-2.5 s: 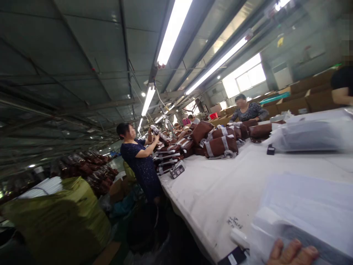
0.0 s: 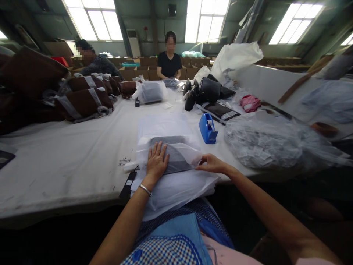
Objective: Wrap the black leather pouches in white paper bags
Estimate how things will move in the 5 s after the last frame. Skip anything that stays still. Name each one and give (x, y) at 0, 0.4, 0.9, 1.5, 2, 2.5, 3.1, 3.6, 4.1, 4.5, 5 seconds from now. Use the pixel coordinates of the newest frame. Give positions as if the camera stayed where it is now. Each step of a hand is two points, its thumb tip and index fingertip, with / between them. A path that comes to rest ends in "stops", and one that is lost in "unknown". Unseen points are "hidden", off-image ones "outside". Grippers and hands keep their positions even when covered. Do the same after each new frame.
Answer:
right hand: (196, 168)/(193, 164) (201, 163)/(200, 165) (201, 151)/(199, 145) (189, 168)/(183, 160) (204, 146)/(200, 143) (211, 126)/(211, 130) (215, 134)/(214, 136) (217, 141)/(217, 140) (188, 149)/(190, 150) (179, 144)/(182, 143) (188, 131)/(190, 128)

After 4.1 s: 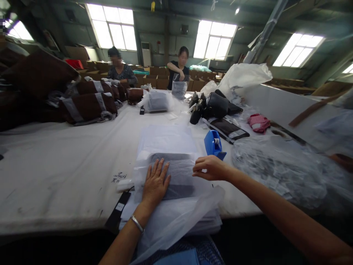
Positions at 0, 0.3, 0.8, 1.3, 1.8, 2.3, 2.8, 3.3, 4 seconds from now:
right hand: (194, 174)/(195, 175) (183, 165)/(186, 163) (193, 149)/(196, 146) unknown

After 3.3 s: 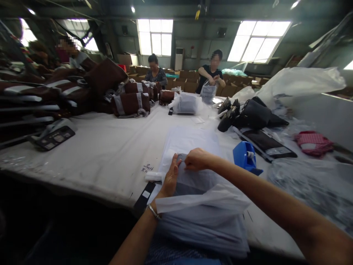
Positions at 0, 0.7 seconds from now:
left hand: (176, 166)/(176, 154) (182, 170)/(181, 157)
right hand: (186, 169)/(190, 168) (198, 163)/(196, 158)

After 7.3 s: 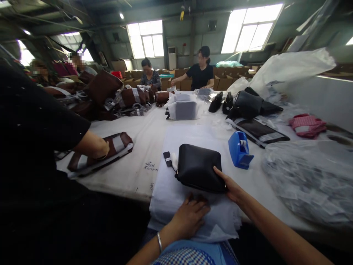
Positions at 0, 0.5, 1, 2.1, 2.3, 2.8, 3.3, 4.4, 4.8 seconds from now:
black leather pouch: (200, 168) (194, 170) (196, 172) (195, 170) (194, 170) (194, 167) (193, 168) (194, 172) (195, 172)
white wrapping paper: (193, 195) (191, 196) (190, 197) (190, 197) (190, 197) (192, 149) (191, 149) (192, 202) (195, 204)
left hand: (206, 224)/(212, 209) (185, 198)/(192, 192) (167, 173)/(174, 160) (196, 184)/(198, 166) (195, 184)/(197, 166) (189, 182)/(199, 170) (190, 183)/(200, 170) (196, 192)/(200, 170) (196, 191)/(199, 169)
right hand: (212, 167)/(206, 171) (205, 169)/(201, 172) (205, 172)/(201, 172) (205, 168)/(201, 169) (205, 169)/(204, 175) (204, 141)/(202, 140) (195, 139)/(197, 138) (203, 175)/(198, 166) (216, 238)/(212, 233)

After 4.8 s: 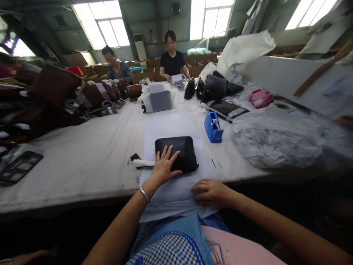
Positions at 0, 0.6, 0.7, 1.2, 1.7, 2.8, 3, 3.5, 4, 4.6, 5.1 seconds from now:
black leather pouch: (176, 155) (177, 153) (176, 153) (176, 155) (176, 164) stops
white wrapping paper: (176, 180) (177, 173) (177, 173) (177, 173) (177, 173) (178, 184) (176, 172) (176, 146) (174, 147) (175, 155) (178, 155)
left hand: (180, 171)/(180, 151) (180, 170)/(180, 151) (178, 165)/(176, 149) (170, 159)/(161, 145) (169, 167)/(162, 153) (180, 181)/(181, 160) (180, 182)/(181, 161) (182, 184)/(181, 161) (184, 183)/(181, 162) (173, 175)/(175, 166) (177, 171)/(178, 158)
right hand: (201, 202)/(197, 200) (201, 173)/(201, 178) (198, 159)/(197, 155) (188, 161)/(195, 146) (189, 170)/(195, 155) (214, 200)/(213, 204) (190, 152)/(190, 156) (177, 130)/(178, 128) (180, 142)/(176, 141) (181, 161)/(174, 158) (203, 152)/(193, 147)

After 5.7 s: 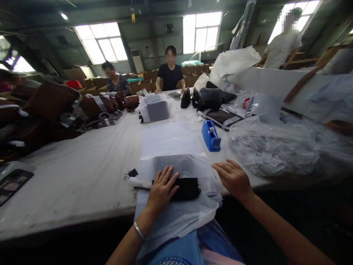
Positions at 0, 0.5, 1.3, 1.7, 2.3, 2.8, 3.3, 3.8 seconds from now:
black leather pouch: (176, 178) (176, 179) (175, 164) (175, 162) (175, 163) (174, 163) (173, 162) (177, 164)
white wrapping paper: (178, 169) (178, 168) (175, 155) (173, 153) (174, 154) (173, 153) (172, 152) (177, 155)
left hand: (175, 185)/(178, 173) (175, 185)/(178, 173) (177, 170)/(177, 160) stops
right hand: (219, 169)/(208, 166) (206, 154)/(202, 153) (201, 234)/(190, 206) (196, 209)/(188, 208) (196, 227)/(189, 216) (197, 225)/(190, 225) (195, 225)/(184, 218) unknown

